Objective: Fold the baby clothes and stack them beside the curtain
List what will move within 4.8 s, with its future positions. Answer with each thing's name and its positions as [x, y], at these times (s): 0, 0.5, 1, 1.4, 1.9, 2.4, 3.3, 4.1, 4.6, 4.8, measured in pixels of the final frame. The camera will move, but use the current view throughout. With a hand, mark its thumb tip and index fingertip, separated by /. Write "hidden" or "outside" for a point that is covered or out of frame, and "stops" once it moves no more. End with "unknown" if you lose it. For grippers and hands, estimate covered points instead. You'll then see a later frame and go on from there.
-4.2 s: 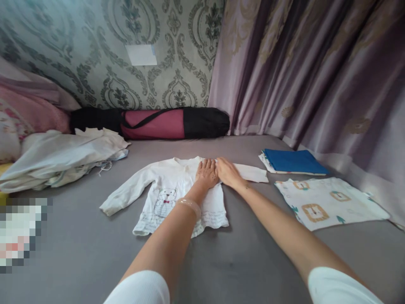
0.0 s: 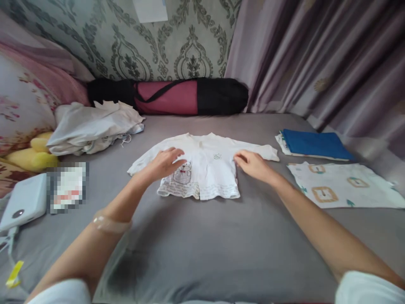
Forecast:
left hand: [185, 160]/[184, 156] [162, 199]/[158, 191] [156, 191]/[162, 183] [153, 194]/[159, 186] [194, 193]/[194, 192] [200, 194]/[203, 195] [219, 173]/[225, 170] [235, 164]/[234, 155] [229, 167]/[226, 155] [211, 184]/[201, 170]
right hand: [235, 157]/[233, 159] [238, 195]/[236, 188] [243, 196]/[238, 187] [244, 195]/[243, 193] [207, 196]/[206, 198] [211, 178]/[210, 180] [240, 184]/[246, 198] [241, 198]/[247, 205] [237, 176]/[245, 186] [214, 165]/[210, 161]

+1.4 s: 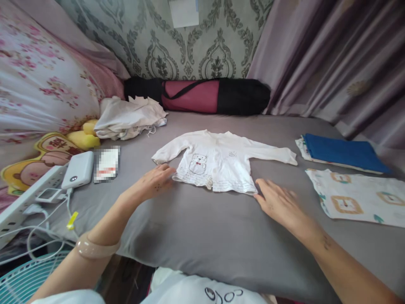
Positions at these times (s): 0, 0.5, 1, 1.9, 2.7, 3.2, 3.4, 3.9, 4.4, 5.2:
left hand: [173, 179]/[178, 174] [209, 183]/[209, 183] [215, 185]/[217, 186] [233, 168]/[240, 166] [250, 163]/[250, 154] [244, 164]/[241, 153] [225, 178]/[216, 164] [156, 150]/[157, 150] [166, 151]/[164, 153] [151, 136]/[153, 135]
right hand: [257, 192]/[256, 190] [220, 188]/[219, 190] [227, 170]/[225, 173] [254, 181]/[259, 196] [253, 195]/[259, 202] [251, 173]/[259, 183] [229, 161]/[226, 156] [215, 150]/[213, 151] [199, 132]/[197, 133] [192, 137]/[196, 132]

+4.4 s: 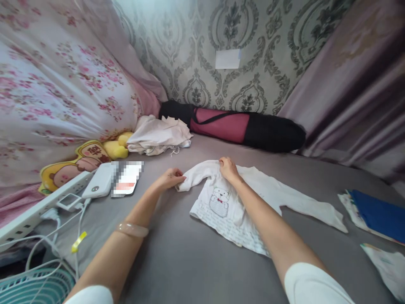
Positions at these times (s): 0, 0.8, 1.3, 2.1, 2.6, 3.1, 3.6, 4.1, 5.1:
left hand: [186, 178]/[183, 178] [175, 158]/[176, 157] [176, 153]/[177, 152] [176, 155]/[175, 155] [175, 156]/[172, 155] [195, 215]/[199, 203] [189, 211]/[196, 202] [186, 219]/[198, 207] [196, 211]/[188, 215]
right hand: [222, 163]/[219, 162] [215, 167]/[218, 161] [215, 166]/[219, 161] [210, 168]/[207, 163] [208, 169]/[212, 161] unknown

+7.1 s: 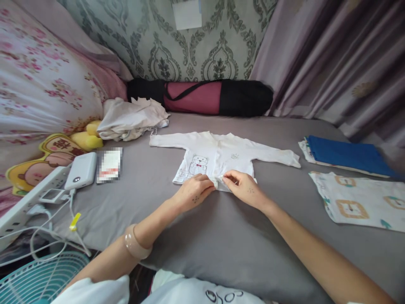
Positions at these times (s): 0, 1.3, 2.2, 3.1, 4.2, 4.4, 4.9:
white baby shirt with bear print: [217, 159] [212, 167] [211, 166] [215, 166] [220, 167] stops
left hand: [215, 189]/[214, 192] [231, 146]/[234, 145] [253, 151]/[247, 142] [258, 154]/[247, 141] [215, 131]/[214, 139] [218, 139]/[214, 138] [211, 138]/[212, 136]
right hand: [223, 180]/[221, 182] [301, 156]/[300, 164] [298, 157]/[298, 159] [307, 149]/[309, 147] [240, 131]/[234, 131] [253, 134]/[248, 131] [233, 145]/[241, 139]

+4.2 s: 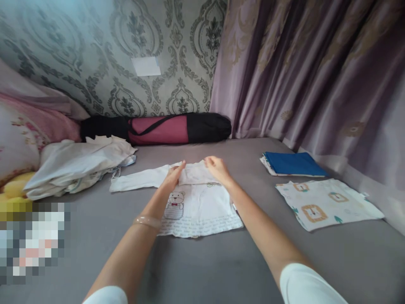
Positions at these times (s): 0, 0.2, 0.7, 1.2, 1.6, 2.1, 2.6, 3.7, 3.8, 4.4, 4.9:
left hand: [185, 162]/[186, 169] [190, 170]/[187, 168] [183, 169]/[184, 166] [174, 172]/[177, 166] [145, 184]/[146, 178] [144, 185]/[142, 182] [131, 184]/[129, 181] [113, 174]/[110, 179] [110, 173]/[109, 178] [110, 178]/[111, 181] [127, 156]/[126, 160]
right hand: [208, 159]/[204, 159] [221, 159]/[216, 156] [206, 172]/[212, 164] [203, 171]/[207, 161] [198, 174]/[200, 166] [179, 178]/[182, 169] [170, 183]/[177, 171] [163, 178]/[168, 167] [163, 178]/[168, 168] [161, 179]/[166, 168] [198, 155]/[188, 158]

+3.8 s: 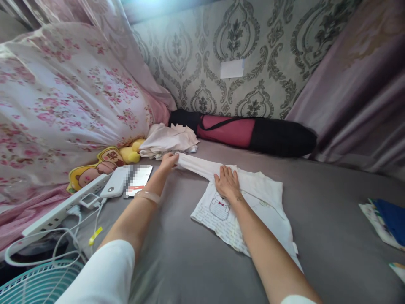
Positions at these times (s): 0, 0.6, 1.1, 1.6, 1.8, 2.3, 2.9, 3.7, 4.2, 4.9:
left hand: [180, 155]/[178, 159] [179, 159]/[178, 162] [197, 146]/[195, 150] [247, 163]/[244, 168] [225, 169]/[229, 165] [222, 177]/[225, 170] [224, 177]/[224, 170] [206, 170]/[206, 165] [204, 171]/[205, 165] [225, 173]/[230, 166]
right hand: [216, 175]/[222, 167] [214, 176]/[220, 167] [260, 166]/[246, 166] [262, 174]/[246, 176] [258, 174]/[247, 177] [255, 183]/[262, 176] [262, 185]/[260, 175] [229, 179]/[236, 171] [213, 172]/[219, 165] [233, 180]/[236, 171]

